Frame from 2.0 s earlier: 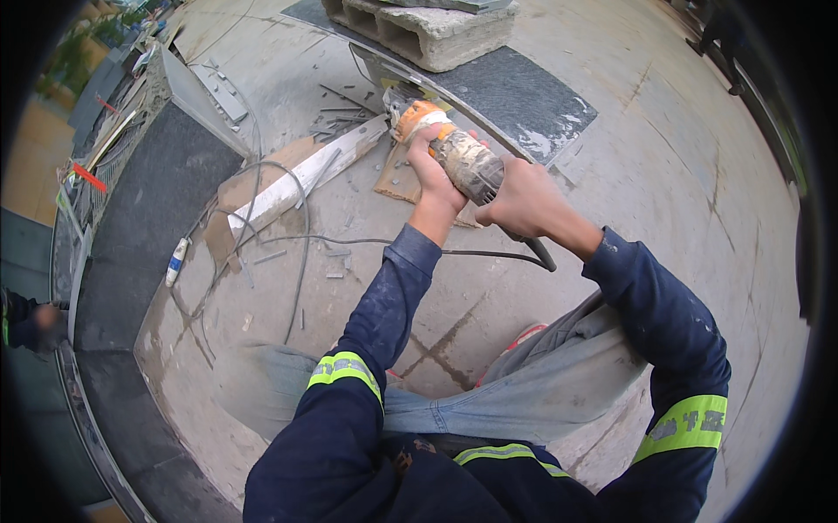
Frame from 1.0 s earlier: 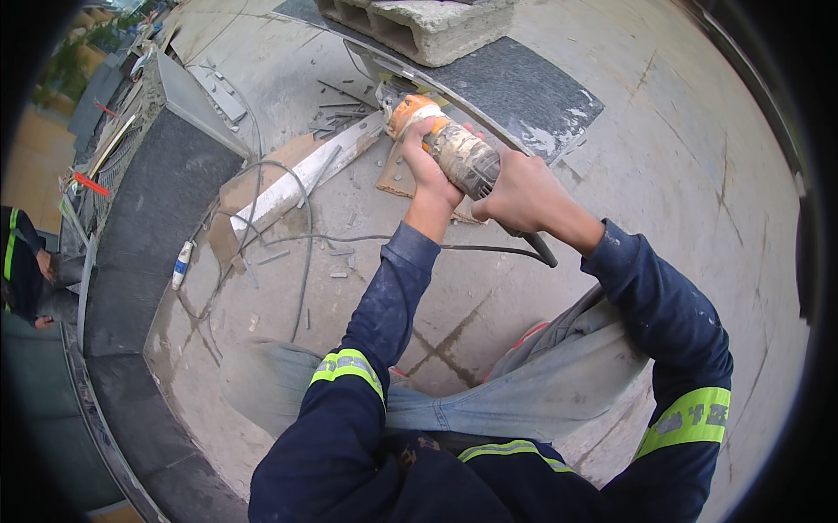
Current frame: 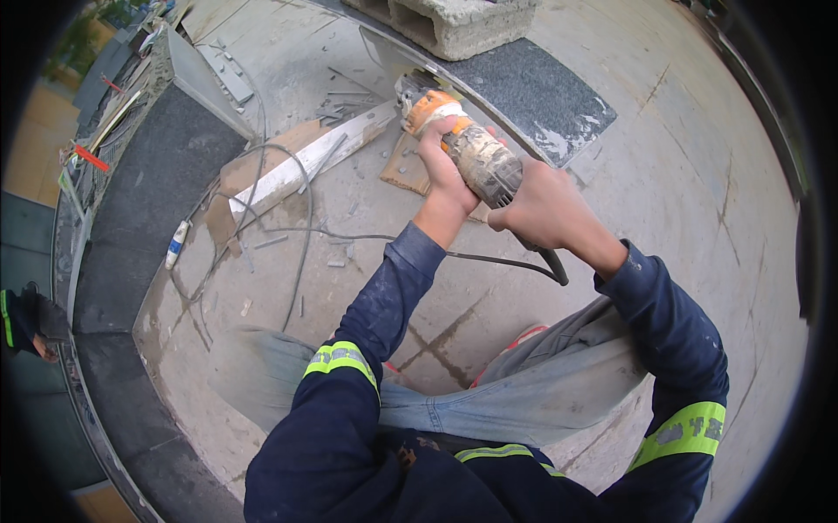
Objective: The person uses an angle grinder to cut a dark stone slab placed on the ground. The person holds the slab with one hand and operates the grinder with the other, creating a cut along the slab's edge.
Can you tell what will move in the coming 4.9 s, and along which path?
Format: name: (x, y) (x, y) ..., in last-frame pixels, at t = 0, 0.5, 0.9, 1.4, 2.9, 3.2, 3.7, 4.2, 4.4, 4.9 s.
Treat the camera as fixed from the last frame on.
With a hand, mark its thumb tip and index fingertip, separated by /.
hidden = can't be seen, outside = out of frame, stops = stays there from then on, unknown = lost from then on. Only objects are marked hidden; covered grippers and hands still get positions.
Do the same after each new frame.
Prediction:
orange and grey corded angle grinder: (471, 148) (466, 135) (471, 140) (478, 148) (469, 143) (472, 149) (479, 156) (484, 159) (481, 155) (471, 145)
left hand: (446, 117)/(475, 124) (440, 106)/(462, 108) (444, 111)/(468, 111) (453, 120)/(476, 121) (444, 115)/(470, 119) (447, 120)/(474, 124) (455, 127)/(478, 130) (459, 130)/(485, 134) (456, 127)/(482, 132) (447, 118)/(473, 123)
right hand: (498, 216)/(527, 195) (492, 198)/(515, 174) (496, 205)/(522, 180) (506, 219)/(530, 192) (495, 211)/(520, 184) (496, 218)/(525, 191) (507, 228)/(534, 202) (512, 234)/(539, 206) (510, 230)/(538, 202) (503, 219)/(526, 192)

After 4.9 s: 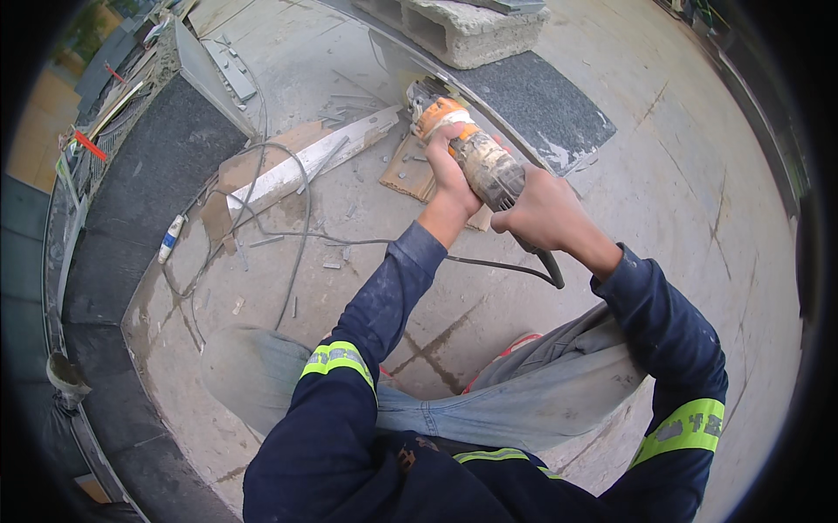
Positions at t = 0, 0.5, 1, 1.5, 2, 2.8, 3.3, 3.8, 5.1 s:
orange and grey corded angle grinder: (475, 152) (469, 144) (473, 150) (478, 157) (483, 166) (472, 150) (479, 157) (484, 166) (475, 154)
right hand: (504, 225)/(527, 200) (494, 213)/(518, 190) (496, 222)/(524, 195) (505, 232)/(530, 205) (509, 237)/(535, 213) (489, 214)/(521, 194) (501, 227)/(529, 204) (510, 238)/(537, 215) (496, 220)/(524, 200)

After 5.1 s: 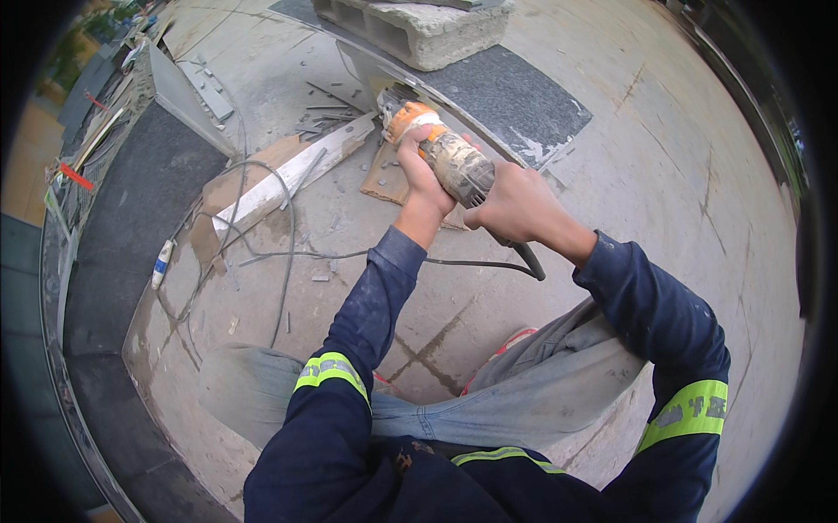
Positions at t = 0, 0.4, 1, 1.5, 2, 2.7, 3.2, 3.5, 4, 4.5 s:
orange and grey corded angle grinder: (448, 156) (449, 155) (458, 166) (465, 172) (457, 165) (454, 159) (461, 167) (469, 171) (462, 172) (456, 165)
left hand: (422, 126)/(453, 131) (423, 127)/(452, 131) (433, 138)/(458, 140) (438, 143)/(465, 146) (432, 138)/(459, 141) (430, 133)/(454, 136) (437, 142)/(460, 143) (447, 144)/(473, 146) (442, 148)/(472, 151) (431, 137)/(460, 142)
right hand: (473, 220)/(502, 197) (468, 222)/(501, 195) (489, 238)/(513, 208) (493, 246)/(518, 218) (487, 234)/(514, 210) (481, 226)/(509, 198) (491, 239)/(515, 207) (500, 243)/(521, 212) (498, 247)/(511, 210) (484, 235)/(512, 211)

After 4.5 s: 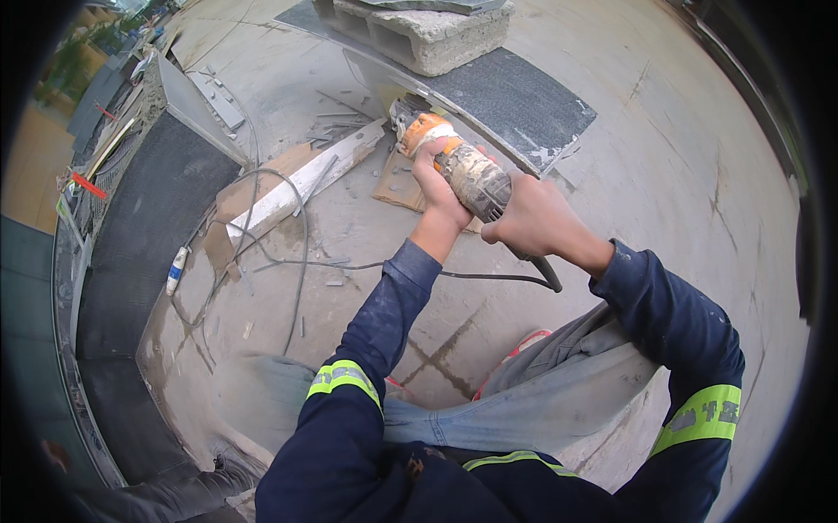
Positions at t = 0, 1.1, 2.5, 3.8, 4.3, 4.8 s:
orange and grey corded angle grinder: (462, 165) (468, 171) (477, 173) (475, 174) (480, 175) (484, 180)
left hand: (436, 138)/(465, 143) (439, 142)/(473, 147) (448, 147)/(475, 149) (447, 147)/(475, 150) (451, 148)/(478, 149) (457, 151)/(483, 154)
right hand: (491, 232)/(519, 208) (498, 239)/(522, 218) (506, 244)/(532, 218) (504, 244)/(529, 216) (510, 249)/(534, 218) (515, 253)/(539, 226)

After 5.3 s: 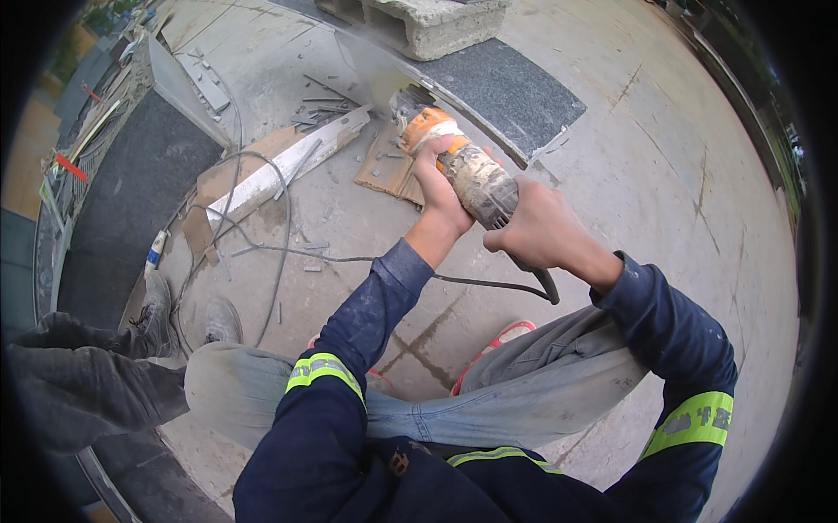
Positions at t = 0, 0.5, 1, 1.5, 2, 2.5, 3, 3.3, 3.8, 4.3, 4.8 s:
orange and grey corded angle grinder: (469, 166) (458, 156) (458, 159) (467, 165) (473, 173) (469, 171) (460, 164) (458, 161) (467, 166) (474, 171) (482, 178)
left hand: (442, 137)/(466, 142) (434, 128)/(458, 133) (435, 130)/(458, 134) (442, 137)/(470, 143) (448, 144)/(474, 149) (444, 141)/(471, 146) (436, 133)/(464, 139) (434, 131)/(460, 136) (442, 136)/(468, 141) (449, 143)/(472, 147) (453, 150)/(479, 153)
right hand: (495, 238)/(520, 213) (482, 225)/(509, 202) (484, 228)/(511, 204) (495, 239)/(521, 214) (503, 252)/(528, 222) (497, 244)/(522, 221) (486, 232)/(511, 211) (482, 229)/(509, 205) (495, 238)/(516, 211) (501, 247)/(524, 219) (506, 254)/(531, 226)

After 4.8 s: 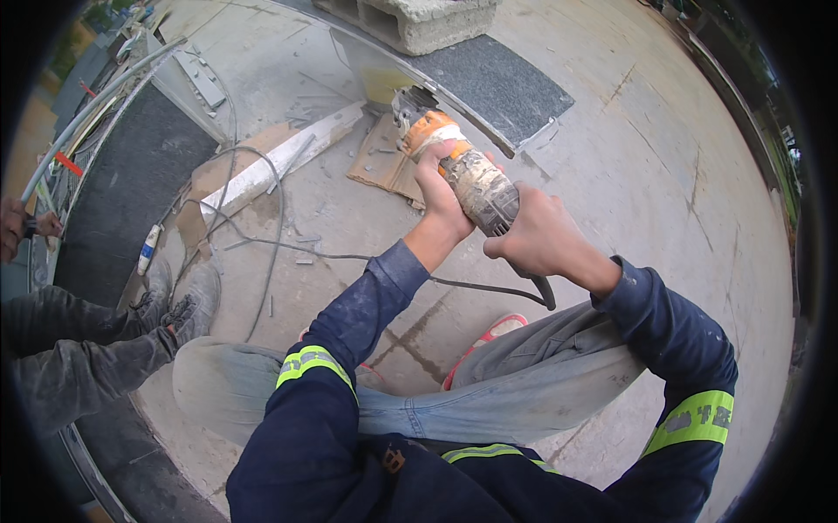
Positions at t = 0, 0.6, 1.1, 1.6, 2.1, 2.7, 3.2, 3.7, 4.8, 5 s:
orange and grey corded angle grinder: (470, 170) (456, 159) (457, 160) (464, 165) (474, 172) (472, 174) (463, 163) (459, 158) (472, 168) (474, 171)
right hand: (494, 243)/(519, 217) (482, 227)/(507, 203) (484, 230)/(505, 205) (492, 236)/(513, 212) (499, 246)/(521, 218) (496, 244)/(521, 218) (487, 231)/(513, 207) (485, 226)/(507, 201) (499, 242)/(524, 215) (500, 246)/(525, 220)

